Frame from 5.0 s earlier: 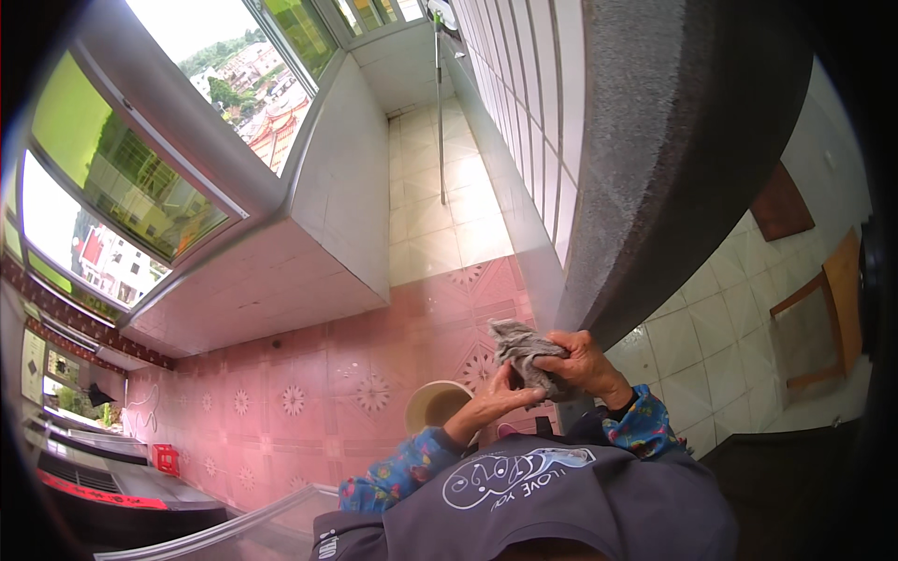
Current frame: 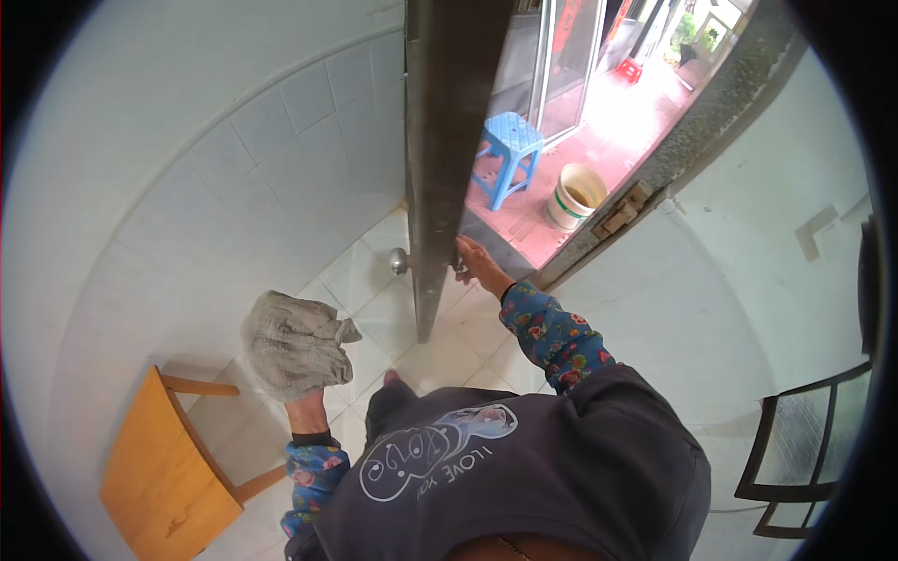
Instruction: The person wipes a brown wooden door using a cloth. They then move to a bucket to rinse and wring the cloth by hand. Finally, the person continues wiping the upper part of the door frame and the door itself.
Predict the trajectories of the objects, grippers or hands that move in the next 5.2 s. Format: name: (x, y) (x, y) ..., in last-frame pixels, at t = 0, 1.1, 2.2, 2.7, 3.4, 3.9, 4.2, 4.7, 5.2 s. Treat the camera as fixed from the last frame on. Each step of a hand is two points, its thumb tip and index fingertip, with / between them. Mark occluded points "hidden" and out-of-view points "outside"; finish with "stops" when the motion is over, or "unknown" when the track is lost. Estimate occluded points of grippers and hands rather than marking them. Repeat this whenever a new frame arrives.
grey-beige cloth: (296, 344) (412, 156) hidden (691, 41) hidden hidden hidden hidden hidden
dark brown wooden door: (446, 140) (541, 77) (611, 38) outside (675, 93) (638, 21) (637, 10) (667, 52) (648, 72)
left hand: (274, 345)/(285, 322) (429, 165)/(458, 158) unknown
right hand: (455, 241)/(447, 250) (659, 152)/(671, 145) (611, 172)/(587, 172) (634, 179)/(635, 172) (668, 212)/(654, 194) (671, 245)/(676, 236) (688, 268)/(693, 255) (692, 307)/(705, 310) (694, 346)/(706, 363)

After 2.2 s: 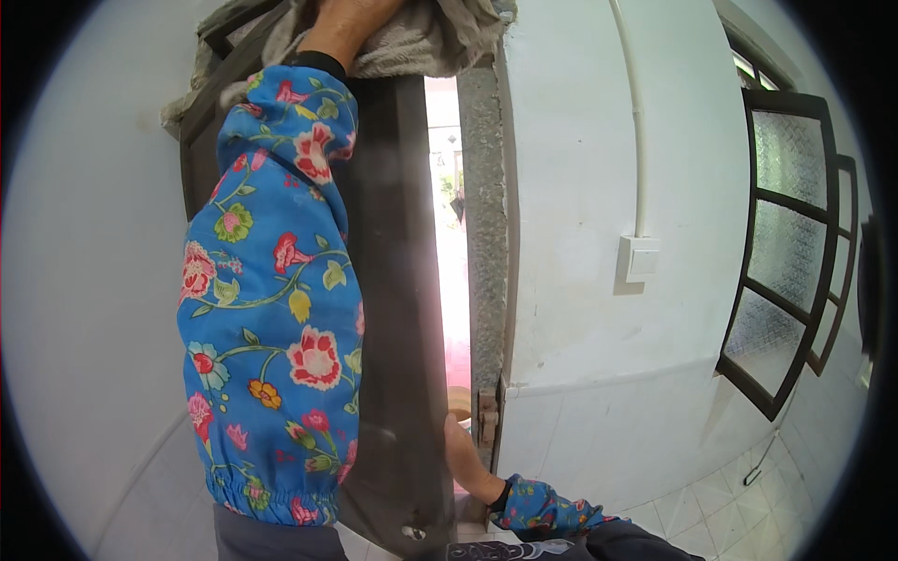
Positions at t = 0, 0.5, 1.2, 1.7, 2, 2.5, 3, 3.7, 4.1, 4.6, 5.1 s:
grey-beige cloth: (414, 35) (420, 301) (497, 18) (331, 43) (220, 103) (320, 67) (221, 140) (226, 276) (226, 285) (239, 260) (247, 345)
dark brown wooden door: (382, 309) (330, 242) (451, 307) (397, 259) (394, 241) (435, 254) (434, 278) (399, 333) (410, 327) (404, 350) (393, 334)
left hand: outside (467, 334)/(470, 283) outside (296, 23)/(300, 6) (261, 43)/(267, 28) (285, 41)/(290, 24) (207, 108)/(215, 94) (234, 289)/(227, 270) (232, 285)/(228, 273) (229, 279)/(229, 267) (251, 347)/(249, 336)
right hand: (447, 415)/(433, 425) (466, 405)/(466, 392) (505, 407)/(490, 397) (526, 423)/(529, 406) (553, 422)/(554, 401) (579, 438)/(596, 419) (608, 451)/(632, 440) (571, 428)/(596, 418) (587, 432)/(609, 420) (553, 417)/(581, 404) (565, 419)/(591, 406)

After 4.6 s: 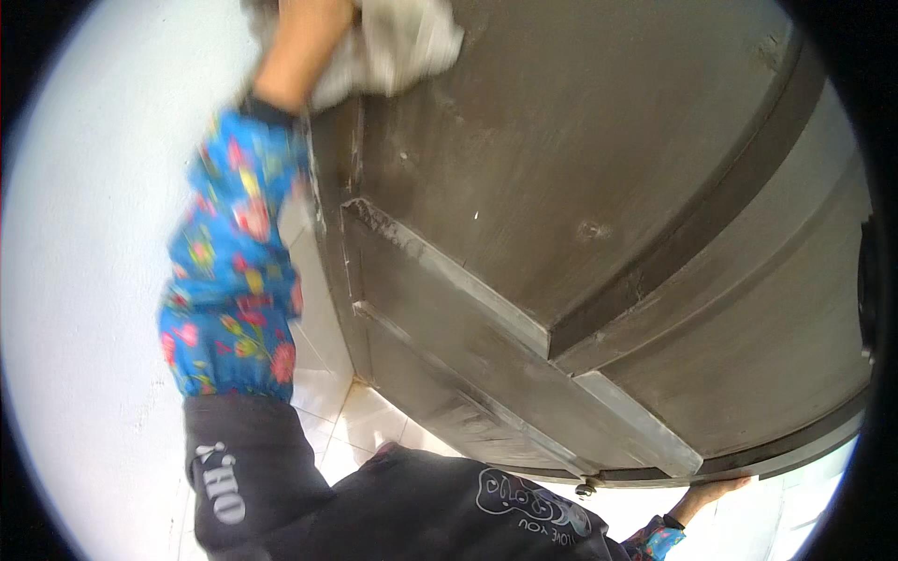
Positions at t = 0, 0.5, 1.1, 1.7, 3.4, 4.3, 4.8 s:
grey-beige cloth: (386, 42) (368, 221) (354, 236) (512, 342) (424, 278) (420, 147) outside
dark brown wooden door: (589, 266) (588, 243) (576, 301) (604, 272) (600, 269) (607, 246) (634, 205)
left hand: (348, 78)/(352, 52) (380, 230)/(371, 200) (383, 231)/(361, 196) (537, 366)/(533, 327) (437, 261)/(443, 238) (445, 182)/(437, 155) (502, 42)/(483, 6)
right hand: (750, 482)/(748, 457) (744, 473)/(746, 454) (751, 482)/(748, 456) (756, 476)/(756, 450) (753, 469)/(754, 433) (748, 470)/(747, 445) (733, 472)/(735, 449)

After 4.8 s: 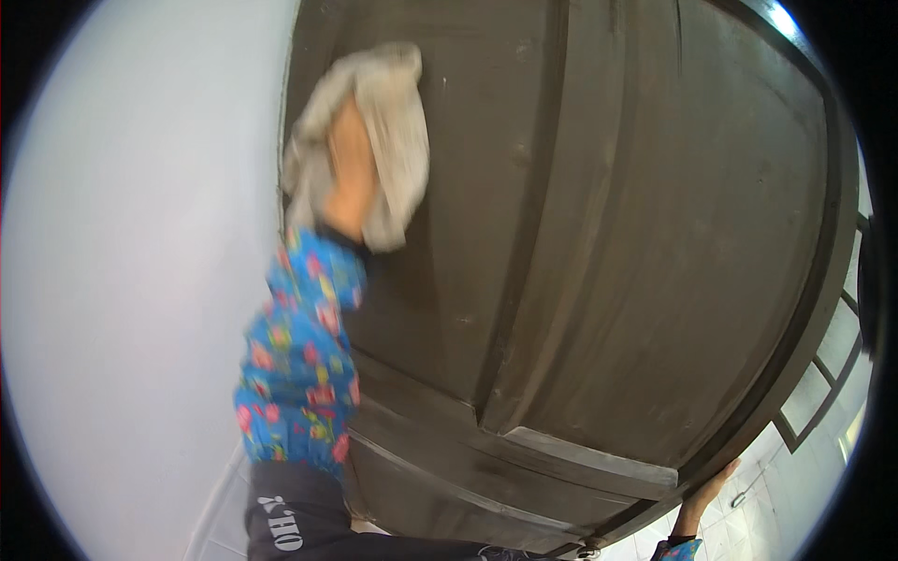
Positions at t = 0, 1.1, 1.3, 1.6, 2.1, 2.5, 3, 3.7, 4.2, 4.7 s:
grey-beige cloth: (365, 140) (357, 11) (371, 13) (497, 39) (364, 21) (401, 40) (477, 29) (424, 257) (432, 98) (367, 209)
dark brown wooden door: (547, 295) (547, 280) (554, 270) (557, 264) (557, 262) (551, 271) (544, 271) (530, 297) (512, 324) (495, 348)
left hand: (384, 202)/(369, 177) outside outside outside outside outside outside (447, 297)/(457, 279) (438, 78)/(438, 58) (373, 253)/(365, 231)
right hand: (737, 463)/(732, 447) (732, 476)/(727, 465) (729, 476)/(727, 469) (729, 472)/(727, 461) (725, 475)/(721, 463) (714, 475)/(707, 459) (723, 476)/(716, 465) (737, 474)/(728, 464) (743, 463)/(733, 451) (741, 461)/(728, 447)

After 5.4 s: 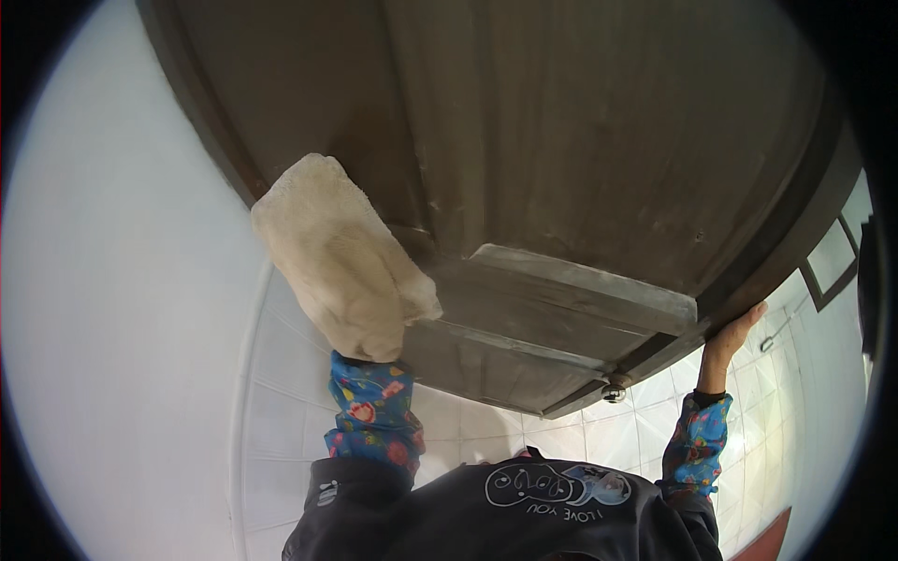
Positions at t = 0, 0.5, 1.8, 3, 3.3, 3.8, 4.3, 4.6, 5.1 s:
grey-beige cloth: (341, 257) (478, 83) hidden outside hidden (732, 65) (631, 243) (708, 207) (629, 276)
dark brown wooden door: (498, 189) (541, 133) (571, 125) (577, 108) (596, 118) (615, 185) (585, 194) (635, 293) (599, 219)
left hand: (375, 258)/(359, 239) (496, 23)/outside unknown
right hand: (761, 306)/(753, 282) (734, 313)/(729, 294) (723, 306)/(702, 281) (721, 298)/(700, 268) (713, 301)/(694, 280) (715, 296)/(700, 278) (728, 249)/(710, 231) (785, 181)/(762, 148) (785, 182)/(761, 172)

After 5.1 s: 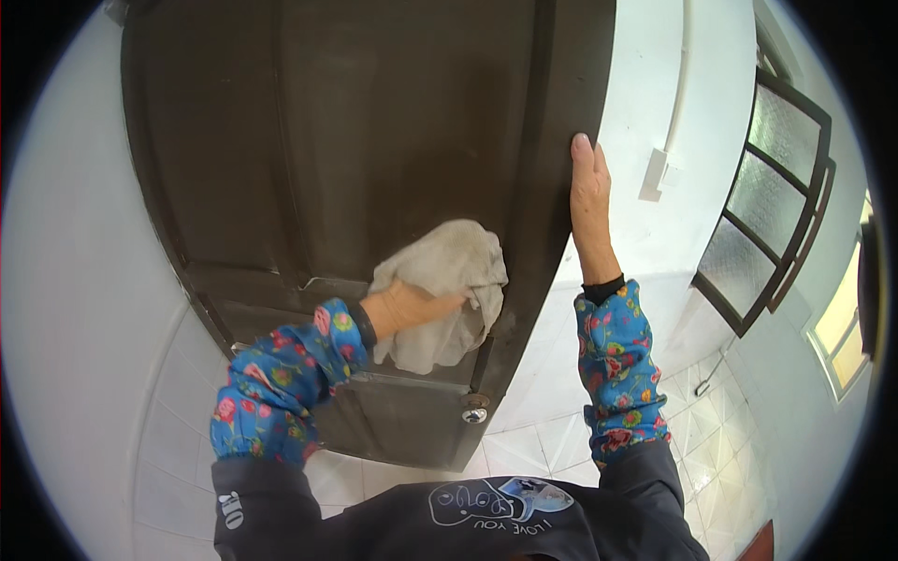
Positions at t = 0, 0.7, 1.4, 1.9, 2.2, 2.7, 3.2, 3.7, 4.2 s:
grey-beige cloth: (442, 288) (359, 135) (331, 88) (338, 232) (347, 270) outside (414, 30) (427, 297) (433, 399)
dark brown wooden door: (365, 210) (380, 260) (370, 237) (339, 142) (324, 169) (361, 185) (392, 214) (339, 228) (334, 284)
left hand: (455, 293)/(465, 272) (355, 100)/(339, 60) outside (350, 221)/(343, 182) (357, 254)/(351, 218) outside outside (467, 325)/(487, 300) (382, 351)/(397, 340)
right hand: (581, 135)/(566, 146) (588, 137)/(568, 147) (596, 133)/(579, 136) (601, 140)/(586, 144) (590, 141)/(571, 143) (569, 139)/(563, 136) (595, 108)/(578, 119) (576, 123)/(563, 122) (525, 357)/(519, 348)

